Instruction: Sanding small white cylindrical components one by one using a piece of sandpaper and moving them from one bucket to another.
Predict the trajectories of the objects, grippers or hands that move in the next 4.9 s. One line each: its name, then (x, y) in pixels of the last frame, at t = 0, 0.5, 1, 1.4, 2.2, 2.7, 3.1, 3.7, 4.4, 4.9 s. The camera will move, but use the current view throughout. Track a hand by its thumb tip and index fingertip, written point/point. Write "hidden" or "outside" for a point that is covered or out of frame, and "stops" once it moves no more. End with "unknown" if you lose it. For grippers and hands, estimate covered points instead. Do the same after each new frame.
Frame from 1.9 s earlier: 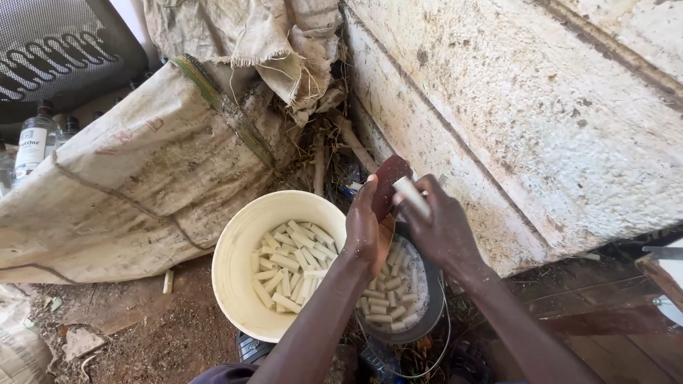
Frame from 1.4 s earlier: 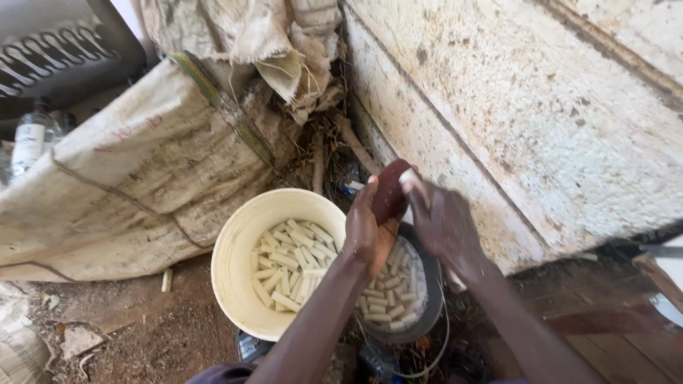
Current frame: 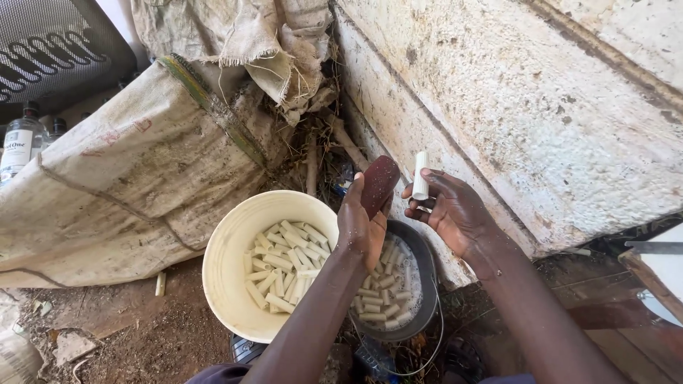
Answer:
dark red sandpaper: (379, 182) (387, 186) (396, 187) (394, 190) (384, 184) (387, 191) (385, 185) (392, 185) (384, 158) (398, 180)
small white tube: (420, 176) (419, 180) (415, 194) (427, 163) (423, 172) (417, 178) (437, 165) (429, 187) (437, 181) (418, 189)
left hand: (359, 174)/(375, 174) (367, 177)/(383, 181) (379, 185)/(398, 189) (377, 179)/(395, 175) (367, 177)/(386, 173) (367, 178)/(384, 181) (366, 183)/(385, 170) (374, 181)/(385, 181) (367, 152)/(382, 151) (385, 175)/(401, 179)
right hand: (422, 173)/(413, 174) (398, 181)/(410, 174) (397, 189)/(403, 190) (385, 199)/(387, 199) (413, 175)/(420, 173) (400, 184)/(407, 178) (432, 160)/(435, 165) (410, 194)/(415, 187) (430, 175)/(429, 177) (416, 185)/(424, 184)

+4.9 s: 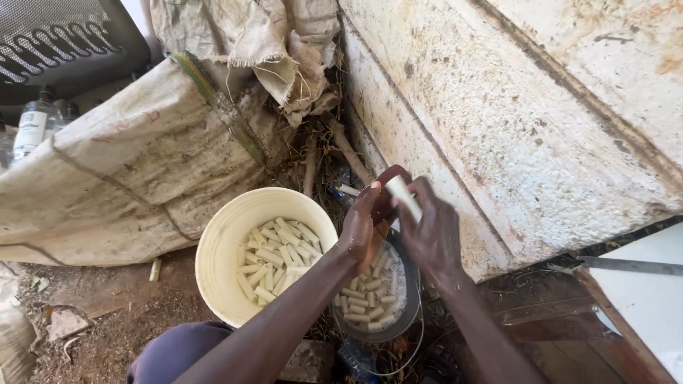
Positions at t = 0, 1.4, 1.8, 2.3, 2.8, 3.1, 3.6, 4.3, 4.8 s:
dark red sandpaper: (388, 189) (372, 174) (384, 179) (379, 181) (388, 196) hidden hidden hidden (384, 235)
small white tube: (406, 198) (397, 192) (402, 197) (379, 207) (389, 258) (393, 276) (394, 266) (396, 248) (407, 220)
left hand: (376, 183)/(391, 188) (357, 170)/(367, 168) (371, 178)/(385, 173) (361, 177)/(372, 177) (382, 194)/(388, 197) (373, 290)/(369, 279) (358, 296)/(350, 286) (387, 282)/(395, 279) (385, 230)/(390, 229)
right hand: (404, 195)/(412, 194) (400, 188)/(399, 196) (400, 198)/(401, 189) (398, 205)/(392, 218) (405, 195)/(406, 210) (388, 279)/(390, 276) (372, 299)/(368, 292) (395, 259)/(391, 246) (399, 226)/(389, 218)

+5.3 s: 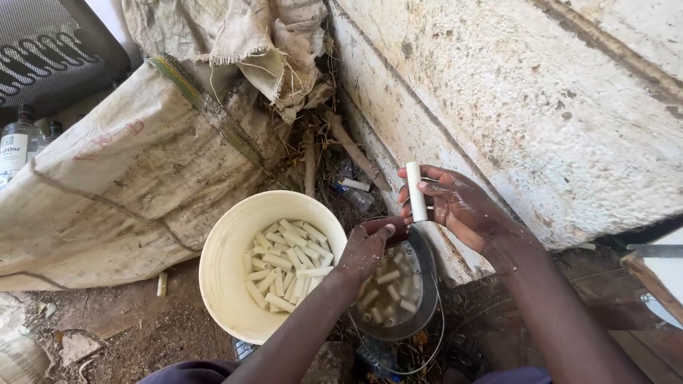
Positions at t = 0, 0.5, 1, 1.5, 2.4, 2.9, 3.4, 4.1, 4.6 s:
dark red sandpaper: (391, 227) (394, 229) (389, 231) (385, 233) (385, 227) (386, 226) (387, 226) (393, 197) (399, 189)
small white tube: (416, 192) (415, 188) (364, 215) (356, 196) (388, 176) (385, 177) (386, 177) (403, 179) (412, 173)
left hand: (400, 223)/(410, 217) (398, 227)/(405, 222) (401, 253)/(402, 252) (381, 222)/(398, 238) (384, 220)/(388, 219) (394, 217)/(385, 212) (378, 208)/(378, 214) (387, 200)/(390, 198) (399, 183)/(413, 168)
right hand: (415, 184)/(398, 178) (413, 178)/(403, 181) (363, 215)/(362, 206) (356, 186)/(346, 183) (394, 165)/(372, 171) (392, 165)/(377, 164) (391, 164)/(372, 166) (410, 168)/(413, 158) (418, 171)/(419, 161)

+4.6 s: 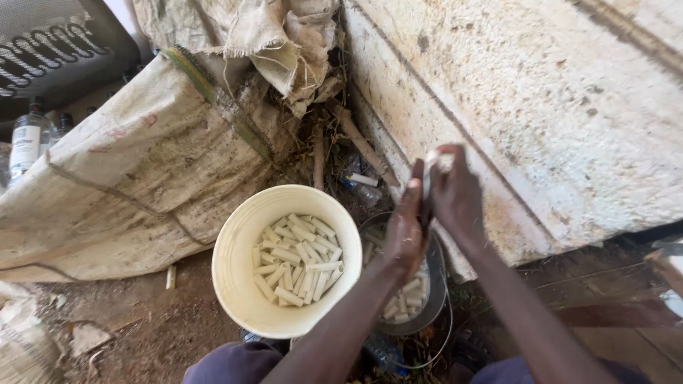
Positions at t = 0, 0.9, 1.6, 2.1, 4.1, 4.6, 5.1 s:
small white tube: (430, 171) (437, 179) (427, 175) (437, 181) hidden (393, 245) (392, 252)
left hand: (421, 181)/(433, 166) (399, 191)/(416, 173) (430, 181)/(431, 169) (410, 177)/(423, 167) (388, 301)/(386, 303) (387, 298)/(382, 298) (391, 282)/(387, 278)
right hand: (436, 169)/(437, 160) (453, 166)/(445, 160) (427, 168)/(425, 161) (422, 178)/(419, 178) (385, 277)/(391, 273) (388, 239)/(390, 235) (385, 252)/(386, 248)

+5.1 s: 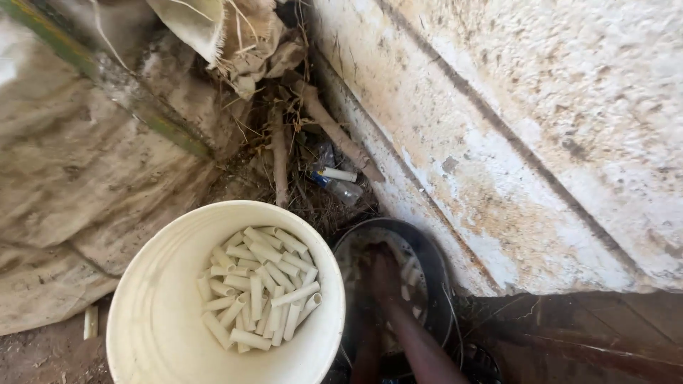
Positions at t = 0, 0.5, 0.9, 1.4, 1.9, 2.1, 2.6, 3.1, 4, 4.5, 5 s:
dark red sandpaper: hidden hidden hidden (432, 283) (407, 205) (399, 207) (382, 200) (393, 205) (398, 211) (399, 199) (381, 185)
small white tube: (374, 263) (372, 264) (392, 259) (491, 250) (445, 213) (425, 243) (455, 198) (460, 205) (428, 227) (439, 202) (437, 189)
left hand: (373, 287)/(367, 282) (385, 270)/(380, 263) (380, 297)/(383, 291) (425, 287)/(418, 277) (400, 204)/(421, 206) (385, 205)/(403, 196) (368, 199)/(373, 191) (373, 217)/(393, 195) (376, 191)/(408, 190) (377, 189)/(402, 197) (362, 190)/(385, 165)
right hand: (366, 260)/(366, 254) (366, 270)/(364, 265) (390, 273)/(391, 251) (487, 257)/(480, 240) (439, 220)/(441, 214) (410, 224)/(412, 223) (429, 195)/(442, 190) (434, 199)/(452, 189) (398, 224)/(402, 224) (410, 221)/(414, 216) (432, 183)/(425, 193)

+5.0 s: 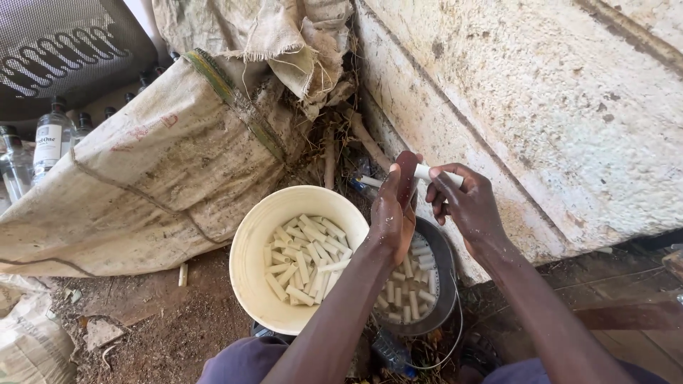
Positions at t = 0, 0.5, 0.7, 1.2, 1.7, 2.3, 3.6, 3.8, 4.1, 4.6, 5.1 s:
dark red sandpaper: (406, 176) (410, 185) (402, 178) (402, 172) (412, 185) (410, 174) (394, 175) (401, 180) (402, 180) (406, 178) (420, 179)
small white tube: (439, 176) (437, 179) (439, 174) (429, 184) (435, 188) (430, 193) (434, 174) (430, 177) (420, 196) (424, 190) (489, 173)
left hand: (394, 177)/(409, 164) (396, 172)/(417, 163) (386, 171)/(405, 159) (398, 176)/(408, 166) (407, 180)/(421, 160) (404, 172)/(419, 176) (377, 172)/(393, 170) (388, 176)/(409, 170) (389, 170)/(410, 167) (395, 170)/(409, 165) (403, 182)/(428, 169)
right hand: (436, 172)/(432, 179) (429, 186)/(430, 177) (434, 183)/(432, 172) (419, 184)/(416, 182) (424, 186)/(426, 184) (418, 190)/(417, 185) (426, 181)/(429, 172) (425, 179)/(427, 172) (419, 191)/(432, 171) (406, 186)/(406, 186) (480, 165)/(479, 159)

